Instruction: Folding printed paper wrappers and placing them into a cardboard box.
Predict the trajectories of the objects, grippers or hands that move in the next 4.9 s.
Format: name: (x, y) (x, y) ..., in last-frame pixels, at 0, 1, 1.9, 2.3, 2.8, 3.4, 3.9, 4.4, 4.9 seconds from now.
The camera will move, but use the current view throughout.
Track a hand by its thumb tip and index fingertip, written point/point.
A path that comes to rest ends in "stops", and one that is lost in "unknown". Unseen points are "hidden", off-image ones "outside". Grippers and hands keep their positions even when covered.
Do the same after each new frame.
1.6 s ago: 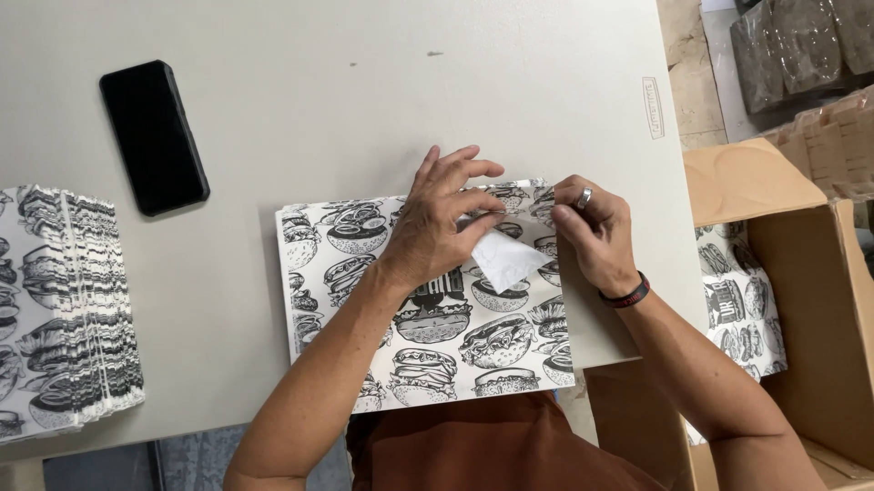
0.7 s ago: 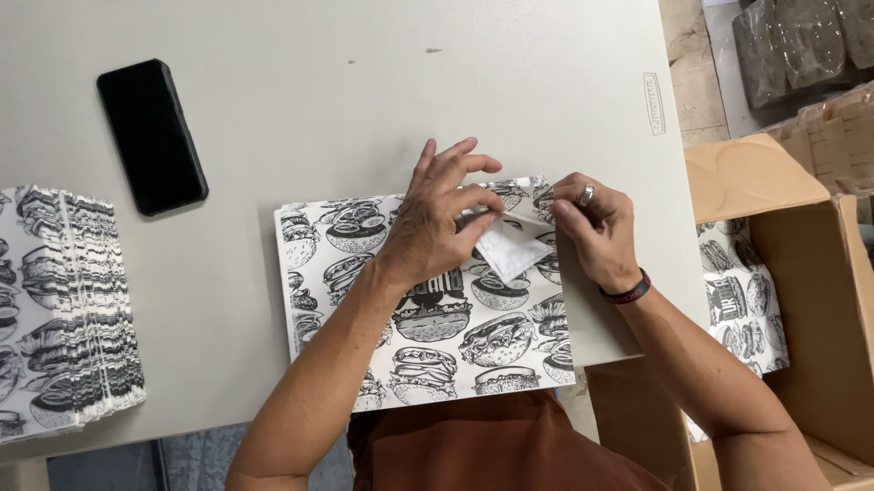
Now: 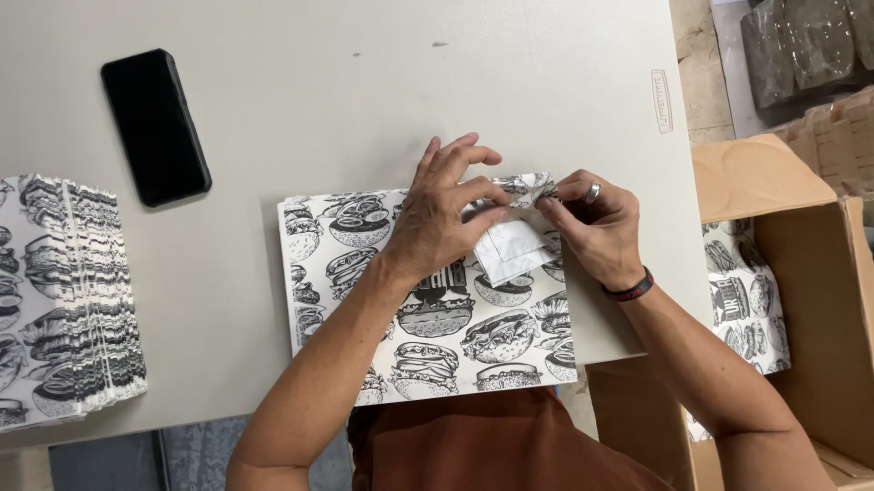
left hand: (507, 216)/(503, 208) (499, 229)/(489, 225) (513, 217)/(504, 208) (509, 214)/(510, 210) (505, 229)/(506, 224) (526, 226)/(526, 220) (490, 189)/(489, 226) (501, 211)/(480, 227) (501, 211)/(493, 207)
right hand: (542, 200)/(546, 210) (559, 192)/(551, 205) (538, 200)/(545, 209) (557, 197)/(546, 199) (545, 195)/(544, 203) (552, 192)/(548, 204) (593, 219)/(551, 184) (565, 223)/(534, 173) (602, 205)/(559, 174)

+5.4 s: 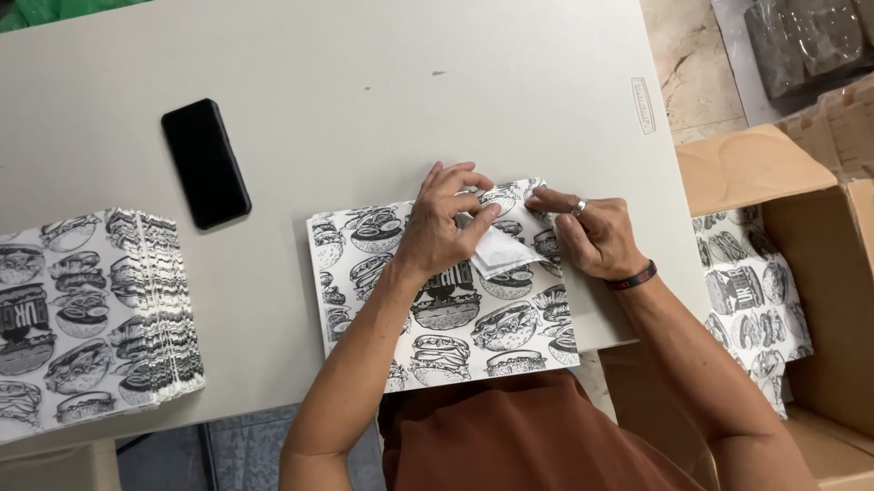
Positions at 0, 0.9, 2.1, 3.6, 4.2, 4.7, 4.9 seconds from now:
left hand: (498, 210)/(482, 226) (498, 217)/(493, 200) (497, 208)/(483, 230) (496, 210)/(478, 231) (497, 211)/(477, 231) (492, 208)/(477, 224) (485, 200)/(486, 201)
right hand: (562, 213)/(531, 188) (575, 212)/(560, 163) (543, 220)/(525, 186) (540, 236)/(508, 209) (532, 236)/(525, 216) (543, 236)/(530, 211) (561, 218)/(541, 181)

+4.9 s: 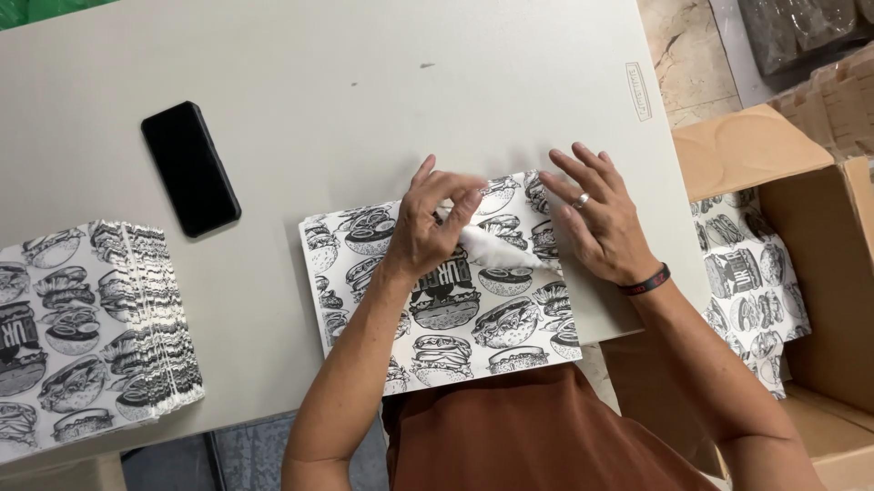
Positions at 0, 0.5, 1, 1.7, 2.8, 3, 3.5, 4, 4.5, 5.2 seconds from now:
left hand: (482, 198)/(483, 198) (495, 207)/(483, 229) (493, 211)/(477, 227) (492, 208)/(480, 233) (494, 209)/(477, 228) (494, 209)/(477, 228) (492, 211)/(473, 228) (502, 222)/(492, 196) (502, 225)/(491, 221) (500, 223)/(486, 211)
right hand: (561, 213)/(539, 175) (533, 222)/(513, 187) (571, 217)/(538, 180) (547, 217)/(525, 182) (551, 226)/(522, 197) (544, 231)/(517, 209) (536, 215)/(547, 173) (517, 210)/(538, 219) (534, 196)/(539, 212) (522, 204)/(542, 216)

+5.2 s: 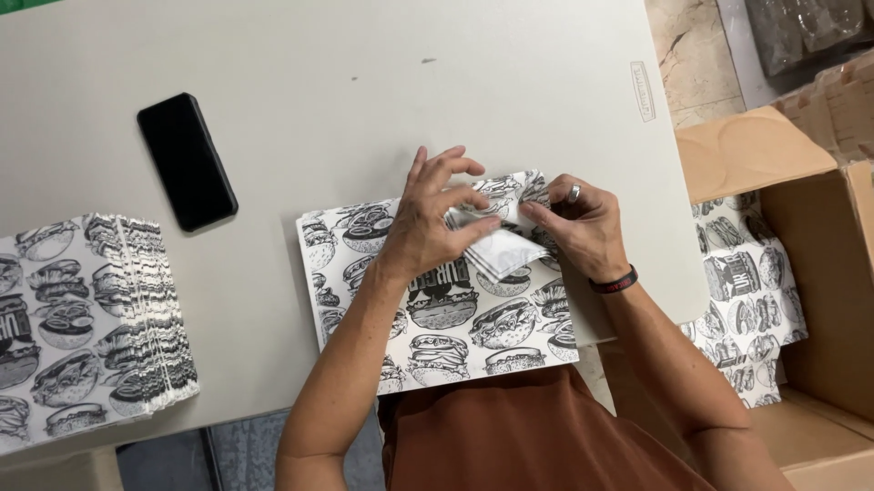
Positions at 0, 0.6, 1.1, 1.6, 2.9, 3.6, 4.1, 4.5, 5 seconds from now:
left hand: (497, 225)/(484, 212) (498, 219)/(488, 200) (489, 209)/(473, 227) (489, 211)/(476, 223) (466, 230)/(485, 203) (496, 221)/(482, 213) (500, 232)/(476, 236) (492, 217)/(472, 215) (487, 202)/(468, 223)
right hand: (520, 206)/(540, 218) (521, 207)/(528, 215) (562, 208)/(539, 183) (552, 231)/(517, 191) (597, 216)/(559, 174) (569, 227)/(534, 181) (564, 211)/(538, 170) (572, 225)/(536, 176) (567, 209)/(540, 169)

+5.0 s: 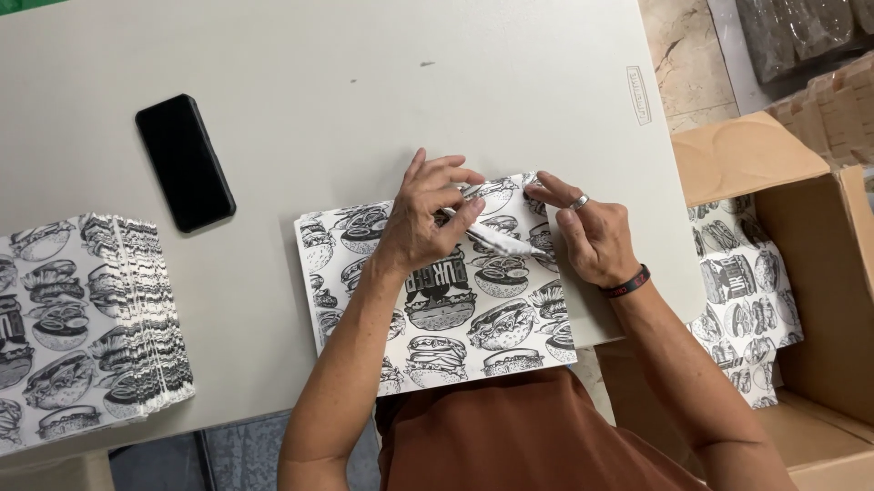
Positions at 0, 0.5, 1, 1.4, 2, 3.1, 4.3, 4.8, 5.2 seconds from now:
left hand: (486, 203)/(467, 224) (476, 201)/(470, 197) (483, 206)/(462, 220) (477, 196)/(465, 226) (487, 209)/(476, 194) (485, 201)/(465, 221) (485, 215)/(478, 205) (476, 216)/(478, 226) (473, 211)/(486, 214)
right hand: (565, 211)/(539, 171) (583, 214)/(548, 169) (555, 223)/(523, 182) (573, 206)/(545, 168) (581, 208)/(550, 166) (563, 209)/(539, 170) (576, 213)/(540, 168) (578, 206)/(544, 169) (583, 212)/(550, 177)

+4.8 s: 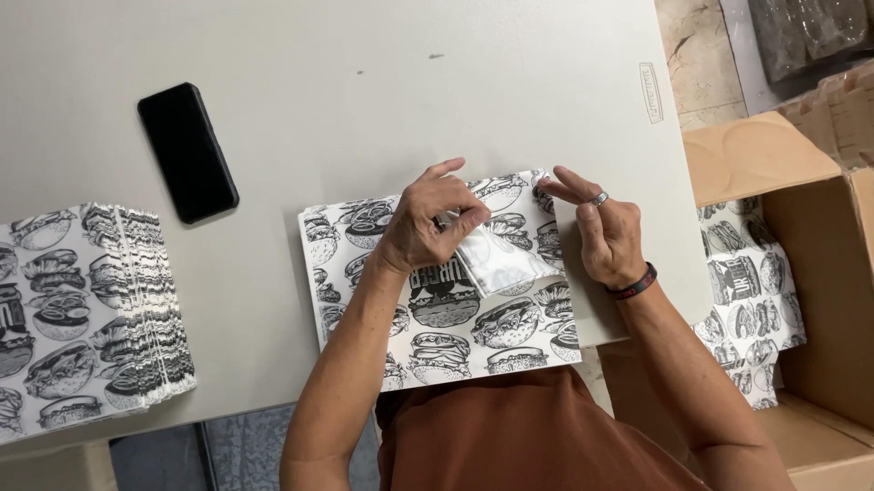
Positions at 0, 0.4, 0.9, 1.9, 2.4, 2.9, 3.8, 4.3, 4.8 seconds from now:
left hand: (485, 213)/(485, 223) (482, 207)/(494, 211) (469, 200)/(485, 201) (477, 208)/(484, 212) (496, 209)/(484, 212) (494, 207)/(485, 210) (496, 200)/(476, 218) (489, 195)/(478, 222) (496, 200)/(477, 212)
right hand: (589, 205)/(555, 166) (594, 212)/(562, 174) (367, 420)/(353, 393) (472, 396)/(450, 375) (558, 211)/(532, 169) (566, 215)/(543, 167) (561, 209)/(536, 170) (579, 199)/(550, 163) (568, 214)/(542, 169)

